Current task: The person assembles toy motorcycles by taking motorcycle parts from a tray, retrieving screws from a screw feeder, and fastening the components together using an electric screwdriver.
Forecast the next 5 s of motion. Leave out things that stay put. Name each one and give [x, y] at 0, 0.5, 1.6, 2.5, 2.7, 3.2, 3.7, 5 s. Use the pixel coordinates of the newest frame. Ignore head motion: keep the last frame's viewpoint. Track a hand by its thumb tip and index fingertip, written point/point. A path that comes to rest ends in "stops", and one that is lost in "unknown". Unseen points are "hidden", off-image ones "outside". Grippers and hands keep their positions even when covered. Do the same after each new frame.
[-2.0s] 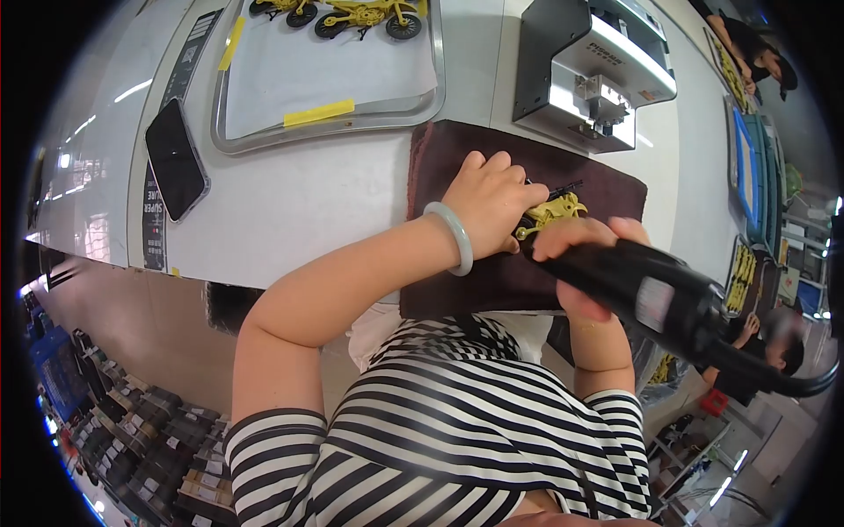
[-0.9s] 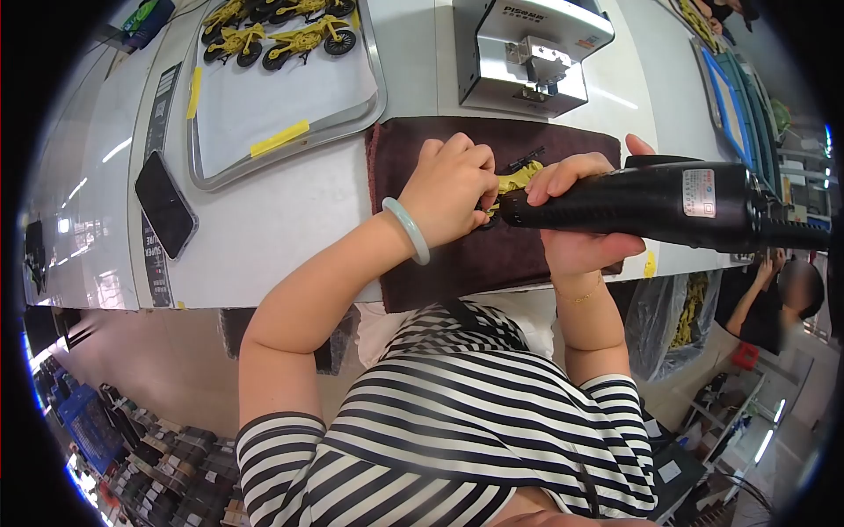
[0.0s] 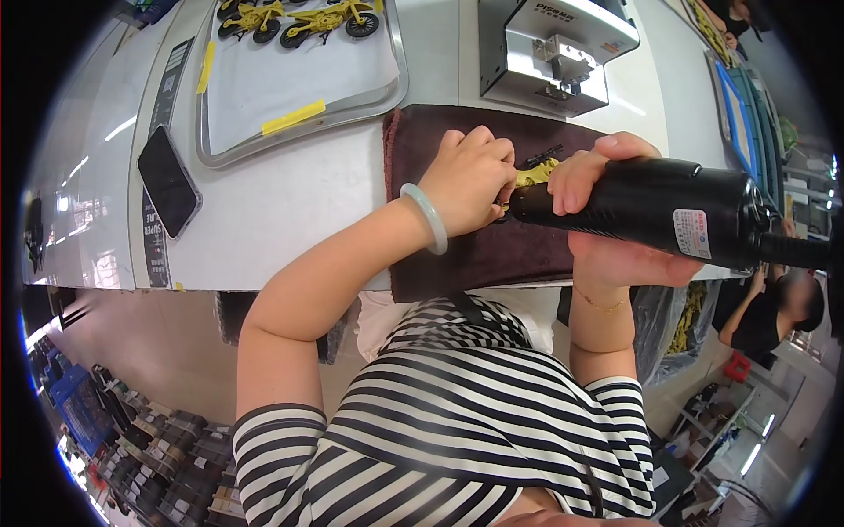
black electric screwdriver: [633, 207] [635, 197] [690, 214] [706, 171] [720, 99] [687, 30] [692, 38] [671, 214]
yellow toy motorcycle: [522, 182] [524, 181] [530, 189] [534, 189] [537, 188] [542, 189] [542, 190] [535, 186]
left hand: [494, 206]/[497, 199] [494, 210]/[496, 195] [508, 192]/[500, 184] [499, 179]/[502, 159] [503, 193]/[510, 175] [513, 193]/[515, 179] [511, 191]/[521, 175] [518, 223]/[515, 209]
right hand: [720, 276]/[604, 135] [718, 257]/[610, 118] [762, 317]/[718, 143] [776, 253]/[735, 118] [787, 188]/[741, 64] [720, 40]/outside [742, 70]/[699, 7] [731, 285]/[702, 152]

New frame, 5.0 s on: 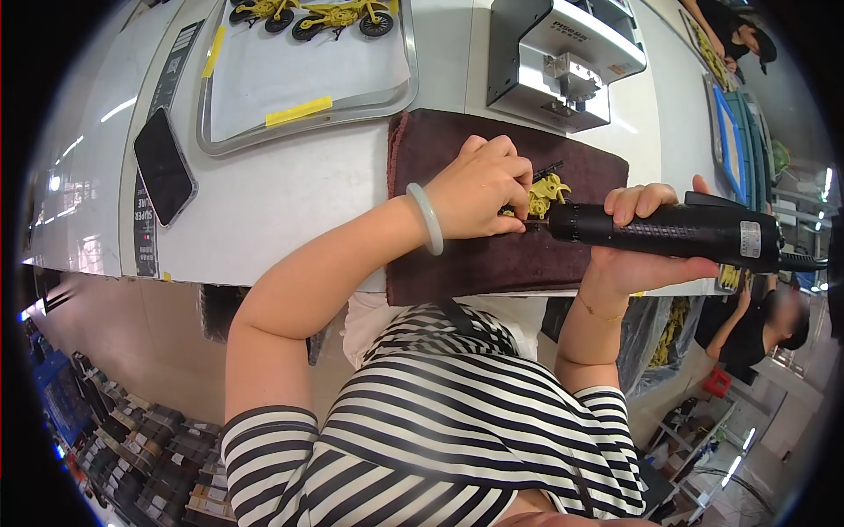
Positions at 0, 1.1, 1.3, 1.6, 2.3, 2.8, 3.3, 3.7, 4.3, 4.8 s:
black electric screwdriver: [666, 231] [639, 247] [638, 251] [623, 249] [712, 287] [666, 245] [664, 247] [690, 264] [727, 84] [714, 56]
yellow toy motorcycle: [535, 198] [530, 197] [531, 198] [531, 197] [544, 204] [229, 352] hidden hidden hidden hidden
yellow toy motorcycle: [342, 18] [342, 18] [342, 18] [342, 18] [342, 18] [342, 18] [342, 15] [374, 13] [542, 216] [540, 217]
left hand: [517, 233]/[514, 219] [501, 235]/[530, 202] [502, 235]/[529, 203] [503, 234]/[528, 202] [516, 232]/[536, 206] [217, 370]/[213, 334] [320, 35]/[338, 3] [379, 46]/[381, 13] [531, 234]/[541, 203] [531, 233]/[546, 204]
right hand: [720, 298]/[699, 174] [667, 336]/[660, 174] [663, 344]/[657, 175] [630, 335]/[617, 187] [732, 350]/[742, 238] [699, 256]/[688, 218] [674, 242]/[682, 232] [708, 264]/[708, 244] [718, 70]/[723, 58] [707, 49]/[700, 34]

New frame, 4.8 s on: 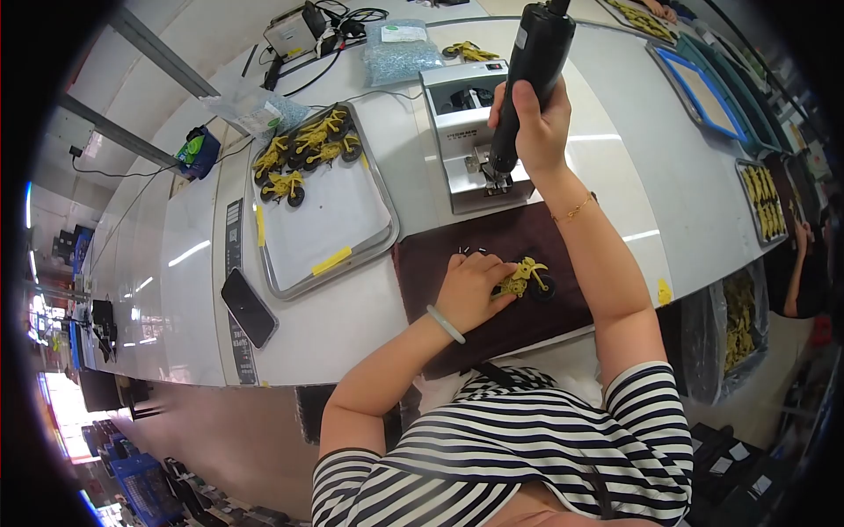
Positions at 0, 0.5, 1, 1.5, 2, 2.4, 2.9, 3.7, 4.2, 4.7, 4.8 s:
black electric screwdriver: [527, 79] [571, 205] [555, 210] [559, 211] [541, 75] [535, 105] [619, 243] [598, 258] [522, 91] [570, 224] [566, 251]
right hand: [509, 86]/[512, 70] [567, 241]/[547, 172] [536, 253]/[533, 183] [543, 250]/[532, 190] [533, 87]/[527, 74] [523, 124]/[518, 104] [613, 276]/[589, 202] [580, 292]/[561, 222] [519, 83]/[515, 80] [568, 258]/[551, 164] [566, 291]/[556, 189]

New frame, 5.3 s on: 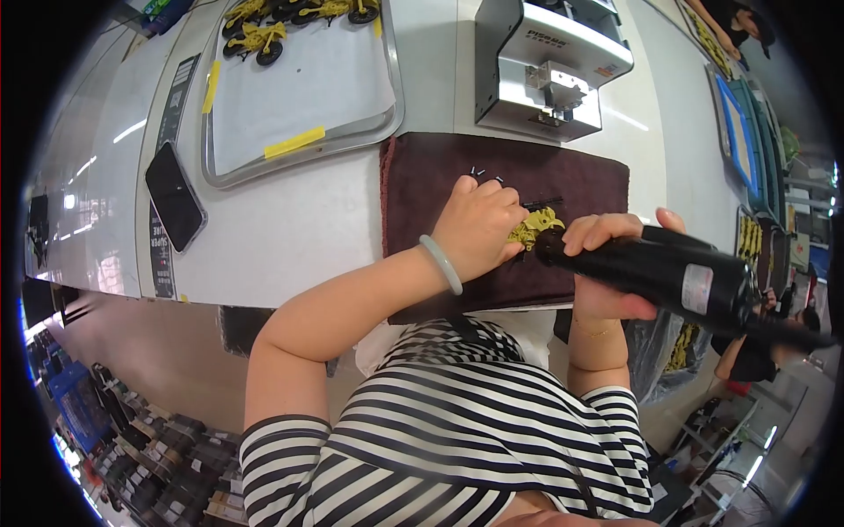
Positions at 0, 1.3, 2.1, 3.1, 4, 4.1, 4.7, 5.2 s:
black electric screwdriver: [649, 273] [665, 46] [626, 267] [732, 177] [692, 133] [675, 164] [632, 164] [608, 164]
left hand: [515, 248]/[522, 219] [501, 250]/[519, 216] [497, 246]/[518, 218] [505, 248]/[525, 218] [506, 245]/[509, 204] [506, 245]/[507, 203] stops
right hand: [651, 337]/[665, 199] [701, 53]/outside [640, 343]/[662, 187] [768, 247]/[760, 109] [729, 169]/[669, 67] [717, 207]/[660, 92] [633, 211]/[598, 118] [627, 244]/[575, 125]

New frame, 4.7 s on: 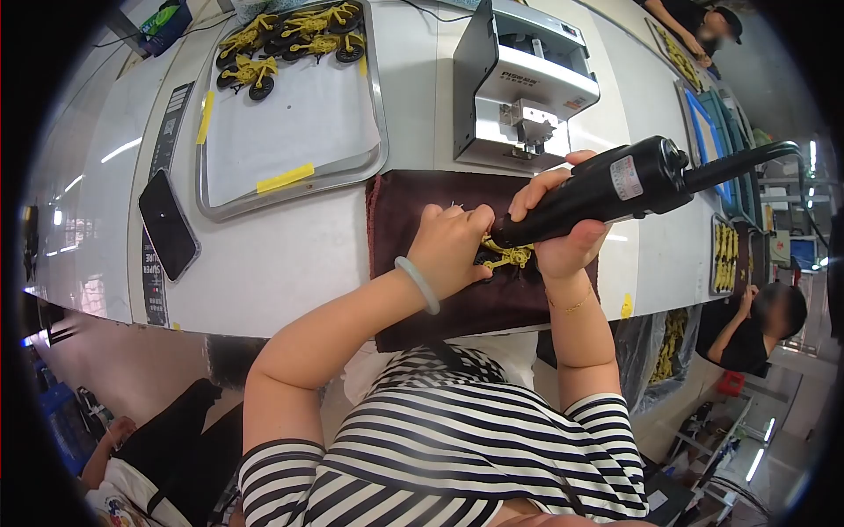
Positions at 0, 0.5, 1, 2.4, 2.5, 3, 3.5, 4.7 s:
black electric screwdriver: [593, 194] [571, 196] [634, 266] [616, 256] [615, 254] [671, 261] [683, 84] [620, 199]
yellow toy motorcycle: [502, 256] [502, 257] [524, 262] hidden hidden hidden hidden hidden
yellow toy motorcycle: [247, 75] [247, 75] [247, 75] [261, 53] [262, 52] [321, 132] [513, 242] [501, 237]
left hand: [485, 270]/[484, 232] [484, 269]/[483, 228] [497, 285]/[511, 252] [259, 59]/[255, 59] [261, 60]/[257, 54] [308, 151]/[315, 113] [499, 262]/[496, 224] [494, 255]/[498, 227]
right hand: [593, 236]/[564, 153] [588, 264]/[543, 161] [659, 260]/[646, 245] [635, 248]/[633, 234] [630, 248]/[628, 236] [681, 252]/[692, 239] [671, 90]/[680, 60] [621, 224]/[617, 144]

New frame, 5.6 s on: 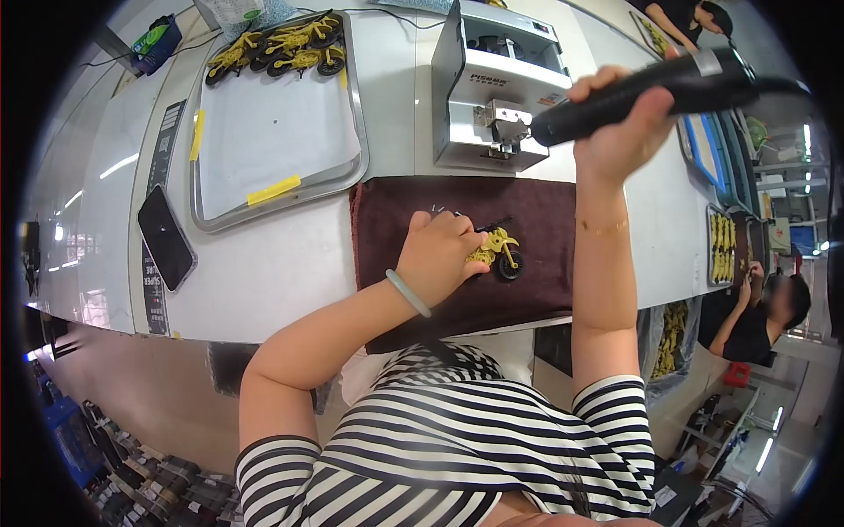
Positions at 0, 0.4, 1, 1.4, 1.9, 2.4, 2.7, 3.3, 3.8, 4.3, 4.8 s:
black electric screwdriver: [640, 99] [588, 79] [602, 71] [602, 79] [635, 247] [617, 267] [610, 272] [614, 69] [614, 129] [585, 258] [577, 266]
right hand: [660, 98]/[646, 67] [595, 77]/[591, 49] [619, 85]/[592, 33] [602, 74]/[600, 44] [653, 292]/[639, 181] [627, 310]/[615, 211] [617, 322]/[604, 224] [650, 79]/[622, 31] [644, 159]/[602, 80] [605, 309]/[593, 181] [577, 323]/[570, 208]

